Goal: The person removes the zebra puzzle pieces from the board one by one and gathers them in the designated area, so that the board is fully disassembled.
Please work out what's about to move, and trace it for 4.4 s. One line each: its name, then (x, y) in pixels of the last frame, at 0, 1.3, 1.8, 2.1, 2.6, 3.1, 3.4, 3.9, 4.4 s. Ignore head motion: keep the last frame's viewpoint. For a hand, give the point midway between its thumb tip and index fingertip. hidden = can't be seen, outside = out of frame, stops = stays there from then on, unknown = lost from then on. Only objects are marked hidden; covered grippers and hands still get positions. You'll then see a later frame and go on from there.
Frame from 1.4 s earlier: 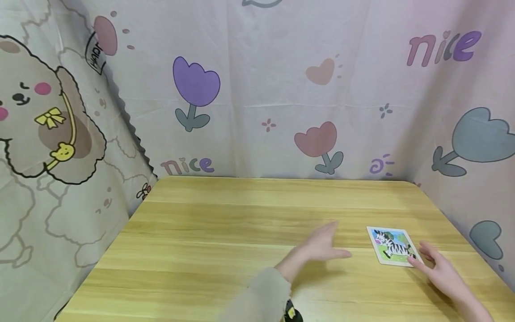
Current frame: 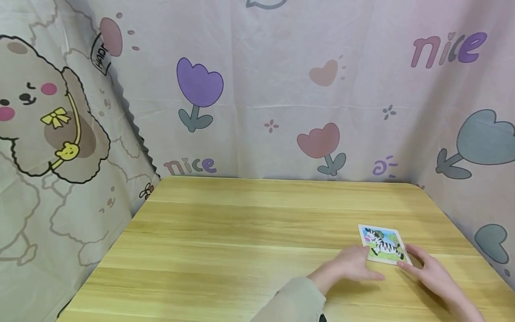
square zebra puzzle board: (385, 245) (326, 236) (306, 238) (299, 240) (294, 244) stops
blue zebra-head puzzle piece: (369, 233) (369, 233) (369, 233) (369, 233) (369, 233) (369, 233) (369, 233) (283, 233) (284, 232)
left hand: (376, 265) (318, 253) (293, 256) (283, 258) (275, 263) (283, 270) stops
right hand: (402, 255) (339, 243) (318, 248) (310, 251) (308, 251) (296, 231) (282, 231) (276, 236) (276, 237)

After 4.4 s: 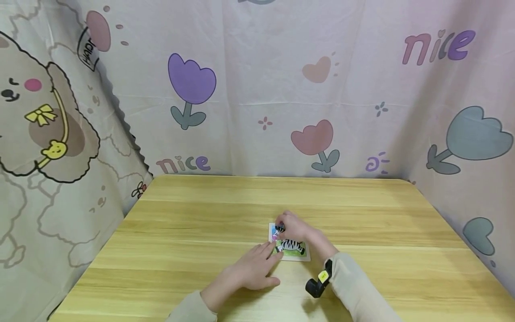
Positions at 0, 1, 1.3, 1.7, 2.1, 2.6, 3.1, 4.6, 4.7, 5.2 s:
blue zebra-head puzzle piece: (278, 229) (295, 219) (314, 218) (320, 219) stops
right hand: (271, 235) (290, 219) (310, 217) (317, 218) (316, 218) (313, 214) (284, 224) (276, 233) stops

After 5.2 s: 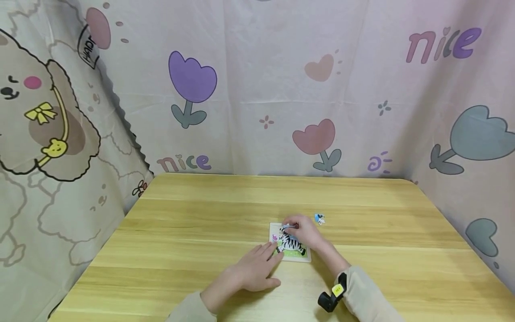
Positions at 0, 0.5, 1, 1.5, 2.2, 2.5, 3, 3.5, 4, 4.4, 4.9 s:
zebra-mane and tree puzzle piece: (290, 226) (302, 220) (332, 217) (337, 218) stops
right hand: (278, 230) (297, 222) (329, 217) (334, 218) (334, 217) (334, 214) (307, 222) (295, 233) stops

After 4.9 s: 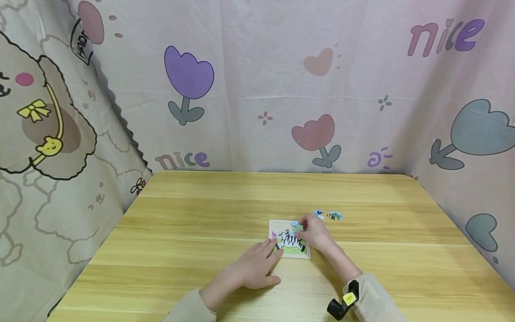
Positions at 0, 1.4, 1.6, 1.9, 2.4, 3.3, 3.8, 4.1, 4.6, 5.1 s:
sky and green tree puzzle piece: (297, 226) (348, 214) (353, 214) (352, 218) stops
right hand: (293, 232) (346, 215) (352, 213) (352, 216) (350, 217) (308, 213) (278, 233) (275, 240) stops

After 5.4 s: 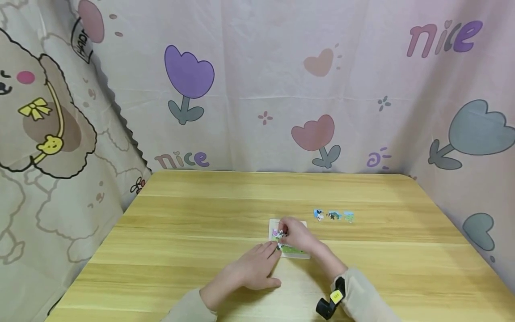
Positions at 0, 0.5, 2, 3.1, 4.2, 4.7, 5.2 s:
pink zebra-muzzle puzzle piece: (278, 233) (286, 224) (321, 227) stops
striped zebra-body puzzle piece: (289, 239) (289, 239) (289, 239) (289, 239) (288, 236) (290, 234) (300, 232)
right hand: (275, 239) (281, 229) (320, 226) (284, 236) (283, 238) (286, 235) (299, 230)

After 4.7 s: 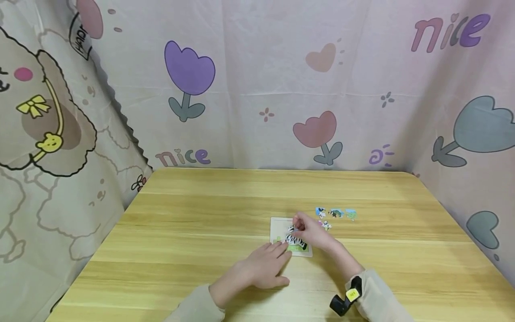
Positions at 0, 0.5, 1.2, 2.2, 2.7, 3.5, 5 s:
striped zebra-body puzzle piece: (293, 233) (303, 230) (340, 229) (340, 227) (340, 227) (340, 227) hidden
zebra-rump puzzle piece: (300, 236) (300, 236) (300, 236) (300, 236) (300, 236) (300, 237) (341, 227)
right hand: (288, 233) (302, 228) (337, 226) (329, 222) (299, 234) (299, 241) (339, 225)

